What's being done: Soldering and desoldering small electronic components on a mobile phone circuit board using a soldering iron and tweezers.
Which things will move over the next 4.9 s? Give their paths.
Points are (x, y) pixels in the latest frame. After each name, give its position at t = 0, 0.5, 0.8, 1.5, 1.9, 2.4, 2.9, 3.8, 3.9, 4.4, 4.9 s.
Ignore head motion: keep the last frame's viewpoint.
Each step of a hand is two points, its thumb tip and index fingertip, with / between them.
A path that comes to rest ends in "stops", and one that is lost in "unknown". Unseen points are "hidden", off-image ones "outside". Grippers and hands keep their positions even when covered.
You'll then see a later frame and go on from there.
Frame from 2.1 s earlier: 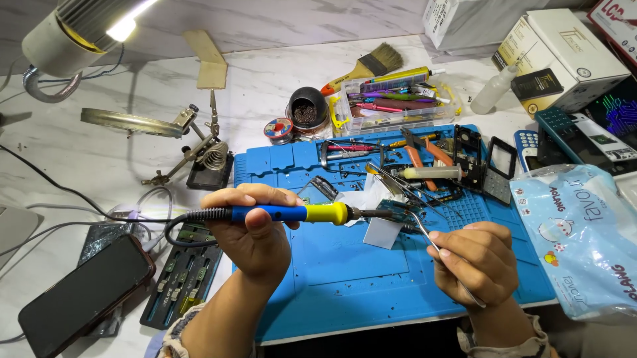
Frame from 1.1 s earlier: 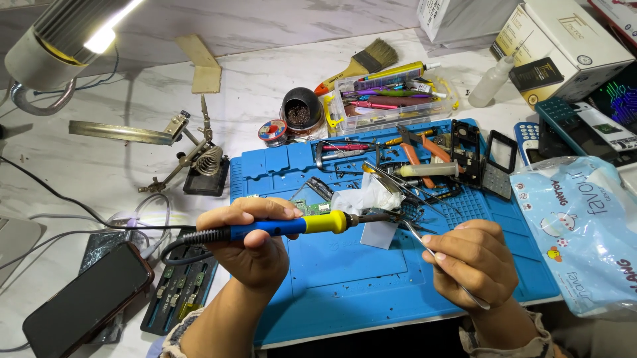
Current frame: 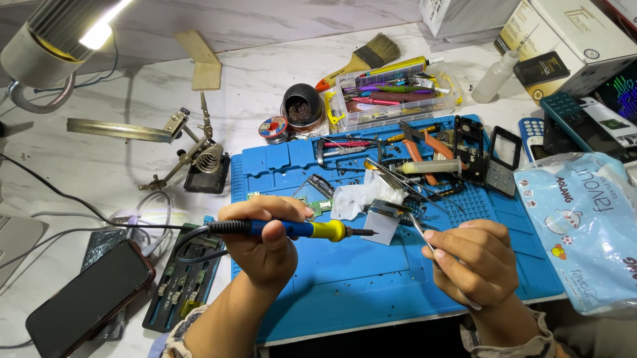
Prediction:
blue and yellow soldering iron: (304, 230) (293, 223) (294, 221) (298, 212) (295, 209) (293, 213) (294, 209) (297, 202) (299, 204) (286, 206) (283, 211)
curved metal tweezers: (443, 262) (444, 261) (444, 264) (444, 262) (440, 261) (444, 260) (445, 260) (444, 259) (443, 259) (479, 232) (472, 212)
left hand: (270, 227)/(264, 214) (234, 235)/(230, 212) (238, 235)/(234, 212) (248, 217)/(242, 201) (245, 208)/(243, 198) (243, 215)/(240, 204) (244, 212)/(240, 200) (247, 202)/(245, 192) (249, 204)/(248, 193) (230, 203)/(235, 192) (224, 206)/(230, 193)
right hand: (423, 246)/(436, 260) (428, 245)/(440, 259) (427, 249)/(439, 263) (427, 247)/(440, 261) (423, 248)/(436, 261) (428, 245)/(441, 259) (428, 243)/(442, 258) (427, 245)/(440, 259) (429, 247)/(441, 258) (460, 228)/(476, 225) (451, 212)/(468, 210)

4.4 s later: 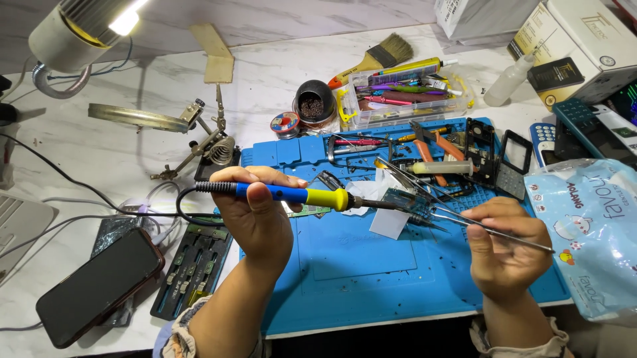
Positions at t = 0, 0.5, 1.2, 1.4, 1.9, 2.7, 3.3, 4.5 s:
blue and yellow soldering iron: (305, 196) (302, 200) (315, 197) (315, 196) (321, 213) stops
curved metal tweezers: (492, 231) (485, 211) (487, 216) (488, 216) (488, 217) (486, 217) (486, 217) (493, 217)
left hand: (252, 189)/(253, 181) (245, 192)/(249, 181) (264, 190)/(261, 181) (266, 191)/(262, 180) (276, 224)/(261, 205) (277, 222)/(262, 203) (278, 221)/(263, 203) (272, 223)/(257, 202)
right hand: (473, 225)/(489, 224) (463, 210)/(480, 209) (469, 214)/(485, 215) (468, 214)/(484, 215) (469, 215)/(486, 215) (466, 215)/(484, 216) (466, 214)/(484, 214) (472, 213)/(491, 216)

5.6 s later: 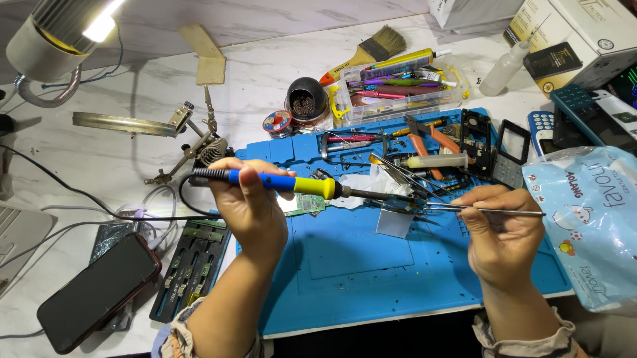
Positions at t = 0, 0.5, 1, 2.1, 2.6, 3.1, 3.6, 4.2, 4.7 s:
blue and yellow soldering iron: (295, 184) (294, 198) (297, 192) (310, 219) (310, 225) (311, 225) (304, 224) (300, 226) (295, 238)
curved metal tweezers: (484, 210) (481, 208) (466, 233) (479, 233) (483, 234) (482, 236) (482, 236) (485, 235) (487, 245)
small green circuit board with attached silver screen: (398, 212) (401, 230) (404, 260) (405, 247) stops
left hand: (243, 174)/(244, 171) (236, 181)/(250, 172) (249, 166)/(256, 166) (263, 227)/(255, 209) (263, 239)/(252, 220) (263, 235)/(253, 219) (253, 226)/(247, 215) (276, 226)/(264, 219) (231, 241)/(231, 222)
right hand: (465, 208)/(483, 208) (470, 208)/(478, 206) (460, 232)/(465, 232) (471, 236)/(481, 234) (475, 237)/(485, 234) (471, 238)/(483, 237) (471, 236)/(483, 235) (476, 235)/(488, 234) (478, 249)/(493, 245)

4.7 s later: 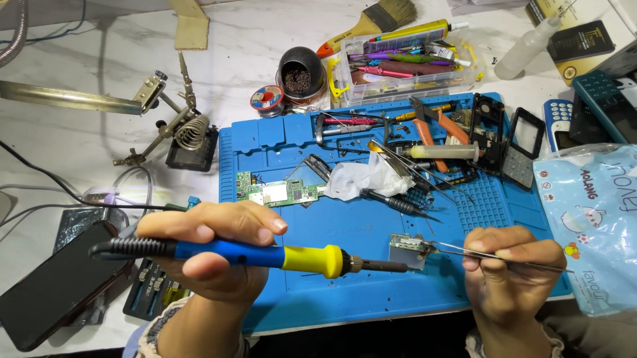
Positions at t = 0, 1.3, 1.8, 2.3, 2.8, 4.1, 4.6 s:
blue and yellow soldering iron: (279, 258) (311, 247) (316, 251) (309, 253) (315, 257) (311, 238) (321, 242)
curved metal tweezers: (499, 258) (508, 247) (504, 242) (503, 245) (511, 252) (488, 234) (489, 239)
small green circuit board with attached silver screen: (409, 249) (416, 234) (416, 235) (413, 239) (414, 243) (411, 237) (411, 238)
left hand: (195, 268)/(199, 234) (258, 283)/(235, 246) (267, 293)/(239, 253) (256, 275)/(233, 249) (261, 274)/(240, 252) (247, 257)/(237, 227) (329, 242)/(315, 236)
right hand: (487, 261)/(505, 258) (494, 243)/(510, 245) (493, 238)/(510, 239) (490, 245)/(506, 247) (496, 254)/(513, 250) (471, 234)/(484, 234) (470, 238)/(484, 237)

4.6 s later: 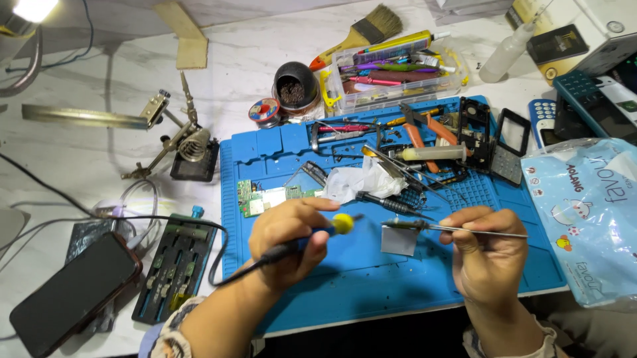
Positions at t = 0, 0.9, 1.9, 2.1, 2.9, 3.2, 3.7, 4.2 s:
blue and yellow soldering iron: (314, 237) (263, 210) (304, 208) (304, 207) (296, 206) (294, 206) (261, 267) (275, 229)
curved metal tweezers: (476, 232) (432, 216) (448, 231) (440, 227) (391, 249) (396, 248) (476, 233) (452, 253)
small green circuit board with attached silver screen: (400, 233) (375, 222) (382, 228) (381, 227) (368, 223) stops
left hand: (321, 237)/(308, 232) (204, 249)/(193, 222) (365, 239)/(363, 226) (367, 240)/(359, 229) (353, 214)/(347, 215) (365, 244)/(344, 224) (213, 327)/(248, 268) (195, 218)/(227, 187)
right hand: (459, 231)/(472, 230) (425, 218)/(434, 216) (433, 234)/(444, 229) (422, 230)/(434, 225) (384, 246)/(373, 232) (393, 245)/(386, 235) (463, 232)/(477, 226) (442, 252)/(462, 249)

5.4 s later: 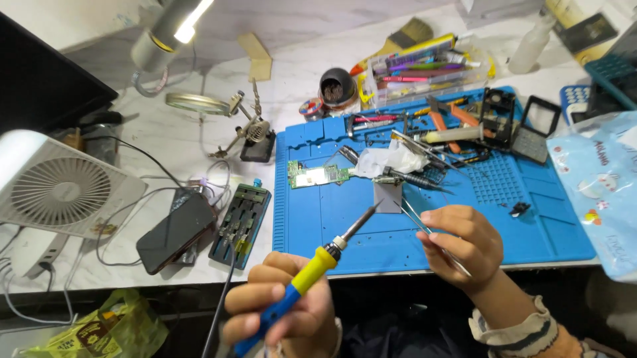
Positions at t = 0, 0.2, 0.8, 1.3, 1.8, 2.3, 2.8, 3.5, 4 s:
blue and yellow soldering iron: (299, 286) (328, 272) (342, 264) (339, 250) (338, 244) (337, 282) (337, 269) (338, 240) (337, 231)
curved metal tweezers: (436, 239) (439, 221) (450, 197) (453, 196) (452, 194) (448, 178) (449, 172) (451, 177) (451, 177)
left hand: (275, 341)/(258, 318) (337, 274)/(317, 286) (357, 266)/(327, 265) (348, 248)/(321, 263) (345, 244)/(324, 258) (349, 270)/(316, 281) (350, 265)/(312, 272) (343, 244)/(319, 246) (348, 239)/(320, 235)
right hand: (422, 237)/(434, 238) (423, 216)/(440, 217) (432, 191)/(454, 189) (434, 187)/(459, 193) (440, 187)/(461, 188) (433, 171)/(455, 172) (436, 170)/(458, 163) (439, 174)/(463, 169) (438, 174)/(461, 169)

